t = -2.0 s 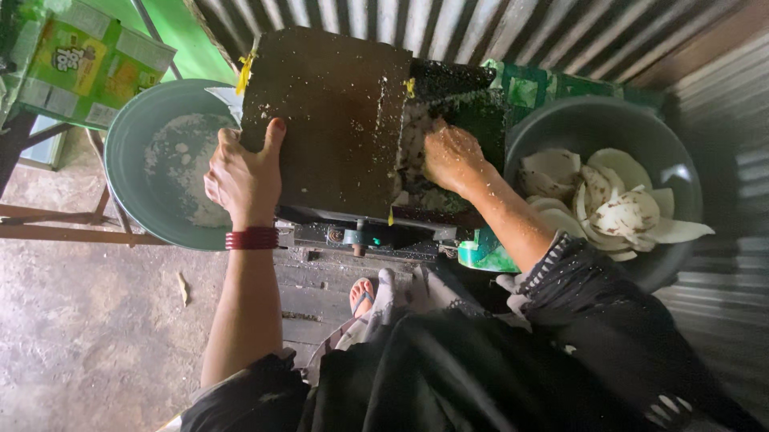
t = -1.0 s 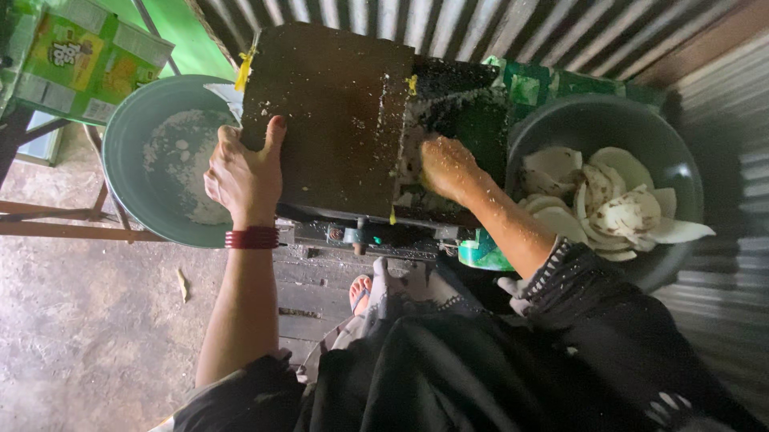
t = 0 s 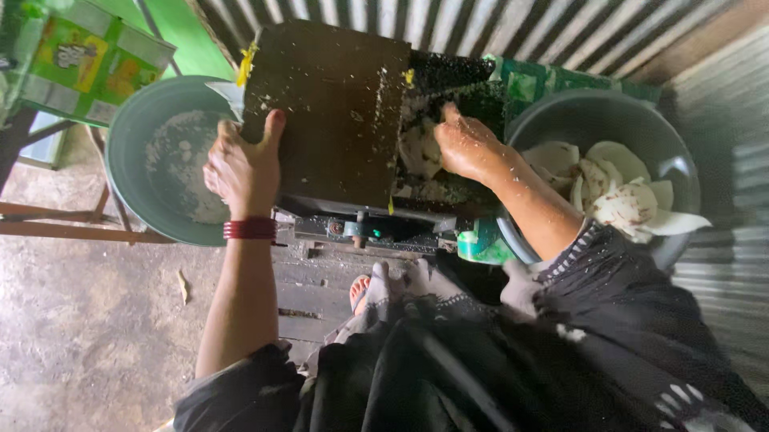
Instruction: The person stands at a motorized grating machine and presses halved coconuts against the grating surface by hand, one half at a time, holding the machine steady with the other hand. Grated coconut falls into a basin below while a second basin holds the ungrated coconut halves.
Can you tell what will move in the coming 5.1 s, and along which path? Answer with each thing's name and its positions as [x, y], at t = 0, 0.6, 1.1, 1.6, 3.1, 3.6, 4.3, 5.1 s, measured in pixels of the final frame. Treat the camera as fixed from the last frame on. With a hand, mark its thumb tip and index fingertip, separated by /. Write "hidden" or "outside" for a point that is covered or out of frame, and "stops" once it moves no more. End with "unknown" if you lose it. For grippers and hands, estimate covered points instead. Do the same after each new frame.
white coconut piece: [419, 148] [412, 153] [422, 157] [407, 169] [406, 156] [406, 159] hidden hidden
brown-flecked white coconut piece: [552, 162] [552, 162] [552, 162] [552, 162] [552, 162] [552, 162] [547, 159] [428, 130]
right hand: [453, 149]/[451, 148] [437, 152]/[437, 153] [446, 157]/[455, 149] [422, 172]/[430, 164] [427, 162]/[425, 155] [419, 161]/[414, 162] [565, 121]/[575, 99] [438, 130]/[442, 130]

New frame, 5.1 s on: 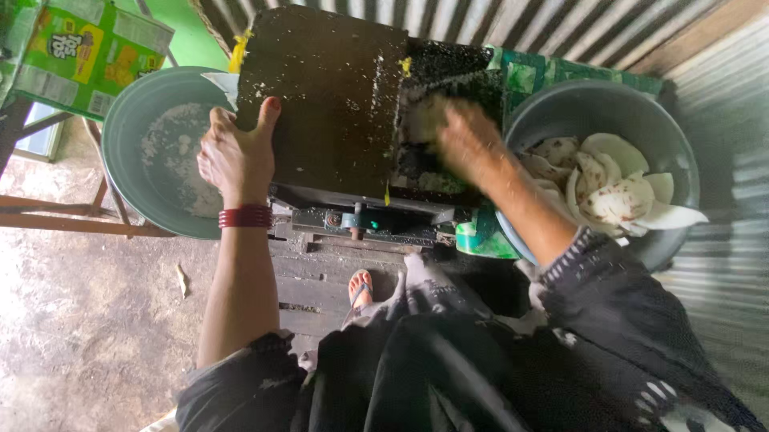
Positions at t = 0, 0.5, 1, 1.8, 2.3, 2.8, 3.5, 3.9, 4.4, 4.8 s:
brown-flecked white coconut piece: [427, 122] [416, 132] [410, 134] [414, 147] [412, 144] [412, 140] hidden hidden hidden [412, 153]
left hand: [277, 102]/[232, 122] [281, 105]/[238, 125] [281, 106]/[237, 125] [278, 109]/[241, 107] [278, 104]/[238, 111] [276, 108]/[238, 116] [293, 95]/[266, 107] [301, 88]/[276, 107] [282, 108]/[258, 119] [280, 109]/[240, 117]
right hand: [437, 122]/[441, 122] [435, 148]/[431, 136] [432, 156]/[433, 154] [431, 152]/[424, 136] [428, 147]/[418, 125] [442, 144]/[437, 141] [445, 123]/[439, 93] [456, 123]/[458, 92] [452, 126]/[455, 130] [422, 167]/[433, 155]

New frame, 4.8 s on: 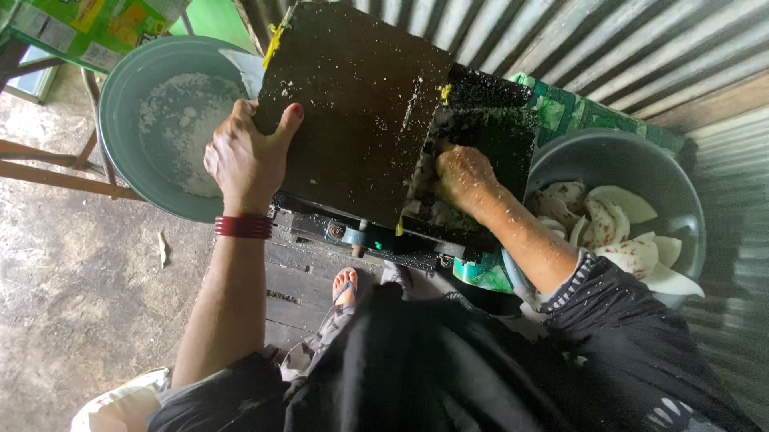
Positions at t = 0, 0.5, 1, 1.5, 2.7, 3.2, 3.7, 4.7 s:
large white coconut piece: hidden hidden hidden hidden [577, 138] [439, 151] [435, 152] [445, 153]
left hand: [300, 109]/[255, 109] [300, 107]/[254, 108] [296, 106]/[253, 107] [298, 107]/[249, 107] [294, 104]/[247, 102] [298, 105]/[251, 105] [299, 104]/[254, 103] [302, 111]/[259, 92]
right hand: [434, 186]/[447, 176] [426, 181]/[431, 176] [446, 174]/[460, 181] [436, 179]/[439, 183] [589, 161]/[594, 124] [472, 172]/[472, 171] [453, 163]/[452, 153] [472, 155]/[474, 157]

